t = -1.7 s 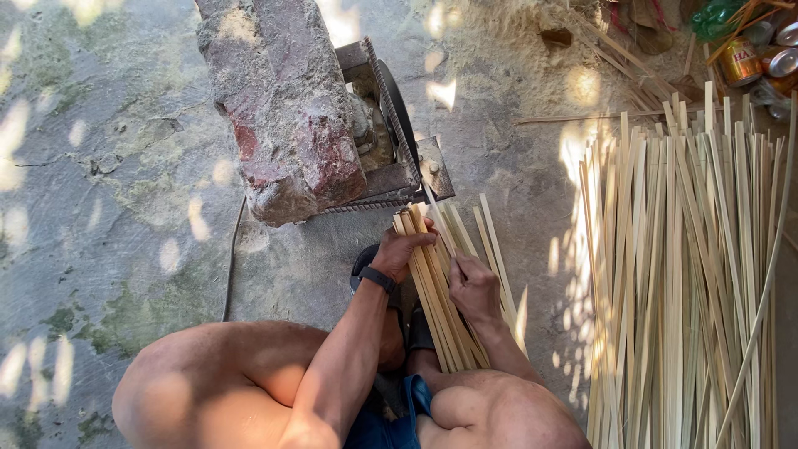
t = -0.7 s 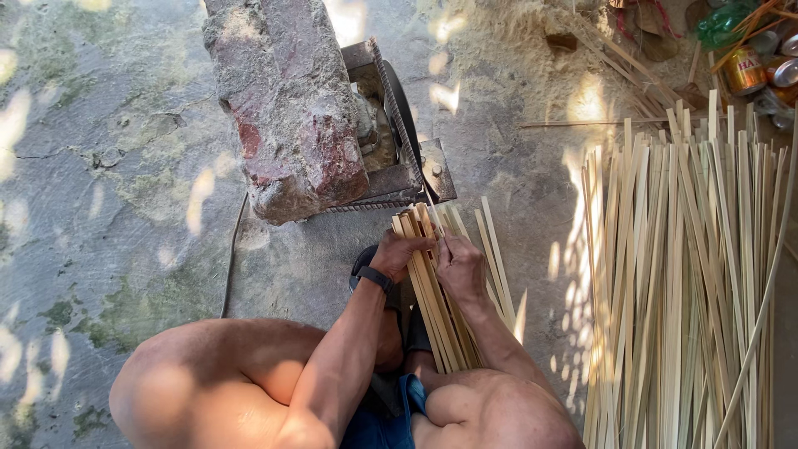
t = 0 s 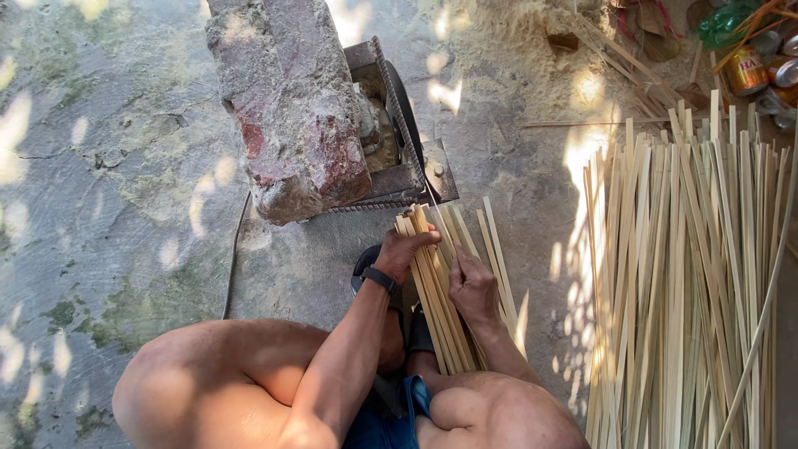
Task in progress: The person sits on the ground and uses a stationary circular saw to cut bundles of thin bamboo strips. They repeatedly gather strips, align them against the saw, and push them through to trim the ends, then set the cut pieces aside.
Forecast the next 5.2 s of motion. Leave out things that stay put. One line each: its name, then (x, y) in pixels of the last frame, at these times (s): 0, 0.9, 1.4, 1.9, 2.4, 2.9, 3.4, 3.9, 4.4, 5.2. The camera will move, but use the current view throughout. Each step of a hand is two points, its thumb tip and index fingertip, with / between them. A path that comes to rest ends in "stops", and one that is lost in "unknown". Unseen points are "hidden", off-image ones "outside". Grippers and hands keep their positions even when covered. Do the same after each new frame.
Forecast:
right hand: (456, 262)/(456, 241) (458, 261)/(459, 249) (458, 266)/(460, 251) (452, 286)/(455, 277) (456, 274)/(458, 266) (449, 235)/(450, 235) (461, 279)/(466, 267) (447, 242)/(447, 234) (462, 278)/(471, 260) (456, 254)/(455, 246)

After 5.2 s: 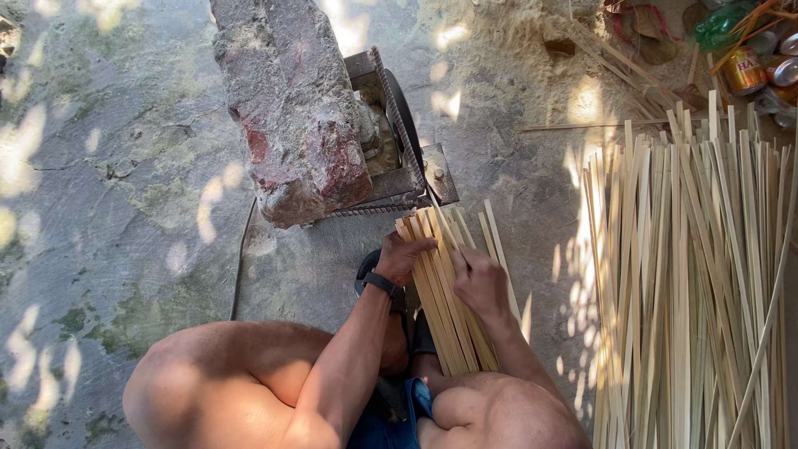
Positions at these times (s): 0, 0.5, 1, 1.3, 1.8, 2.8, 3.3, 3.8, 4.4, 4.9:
right hand: (452, 255)/(452, 248) (455, 263)/(455, 247) (452, 252)/(453, 240) (456, 269)/(456, 254) (456, 258)/(457, 242) (455, 282)/(461, 266) (446, 243)/(448, 230) (451, 261)/(451, 247) (456, 289)/(459, 267) (445, 245)/(445, 228)

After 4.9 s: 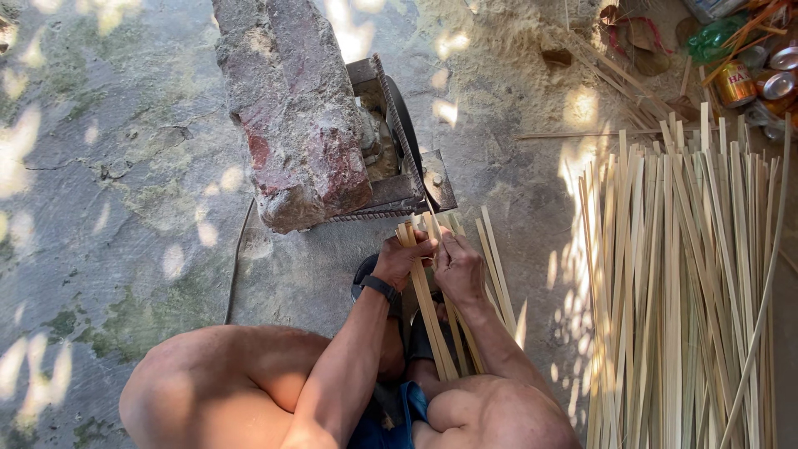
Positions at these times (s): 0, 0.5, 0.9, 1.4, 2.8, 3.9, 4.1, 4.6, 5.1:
bundle of thin bamboo strips: (426, 303) (429, 300) (439, 299) (436, 299) (437, 292) (444, 298) (459, 299) (465, 287) (476, 291)
right hand: (443, 247)/(444, 231) (450, 266)/(450, 253) (443, 245)/(444, 236) (449, 259)/(451, 246) (454, 288)/(458, 271) (449, 256)/(451, 242) (443, 243)/(445, 230) (455, 271)/(454, 256) (464, 275)/(469, 262)

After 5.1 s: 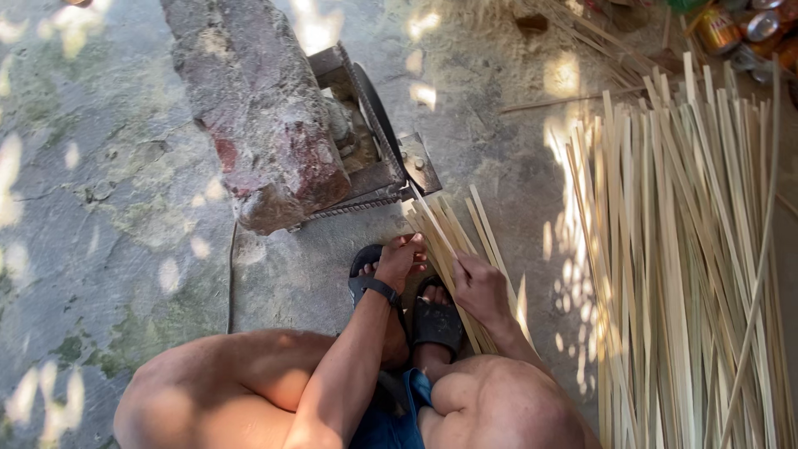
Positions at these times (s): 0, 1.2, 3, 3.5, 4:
bundle of thin bamboo strips: hidden (618, 299) outside outside outside
left hand: (420, 236)/(422, 241) (467, 269)/(461, 261) outside outside outside
right hand: (454, 263)/(458, 249) (600, 310)/(635, 297) outside unknown

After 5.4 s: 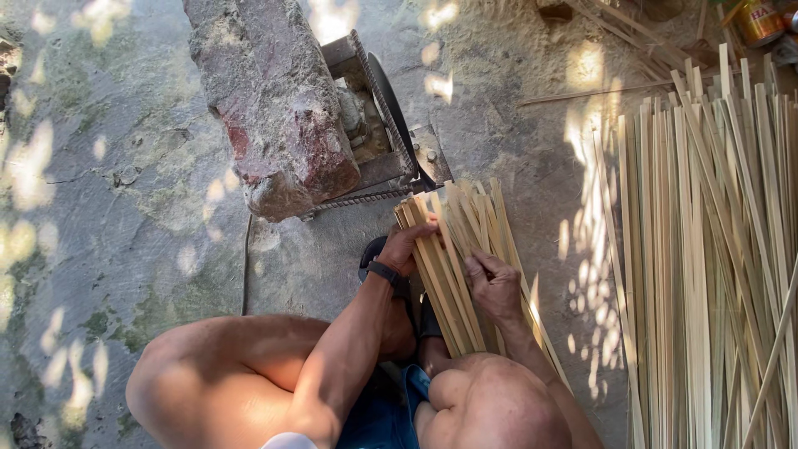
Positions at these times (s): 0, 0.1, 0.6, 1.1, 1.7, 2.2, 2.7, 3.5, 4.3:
bundle of thin bamboo strips: (444, 277) (444, 273) (434, 270) stops
right hand: (464, 258)/(467, 246) (461, 256)/(464, 244) (453, 229)/(450, 228) (437, 207)/(437, 214) (466, 268)/(468, 245) (444, 219)/(442, 206) (455, 258)/(460, 243) (455, 242)/(458, 227) (443, 224)/(446, 210)

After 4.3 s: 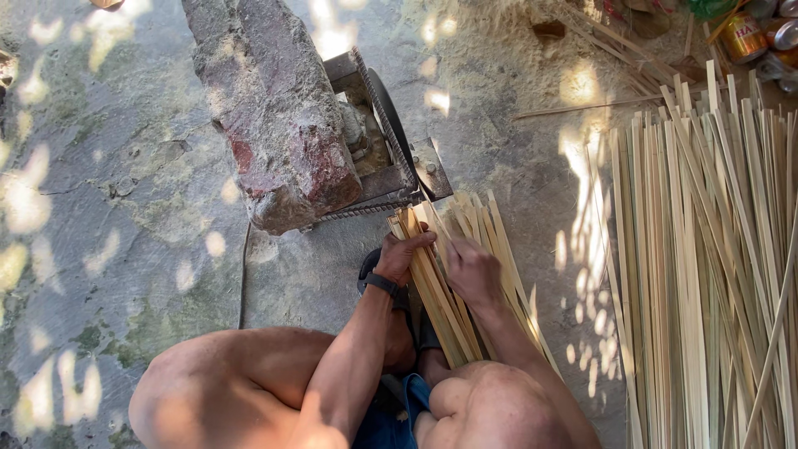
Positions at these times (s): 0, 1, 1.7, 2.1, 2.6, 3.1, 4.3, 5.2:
right hand: (447, 245)/(449, 231) (443, 235)/(443, 218) (458, 268)/(458, 250) (437, 231)/(436, 213) (450, 280)/(450, 263) (434, 223)/(434, 222) (456, 274)/(462, 255) (450, 278)/(450, 266)

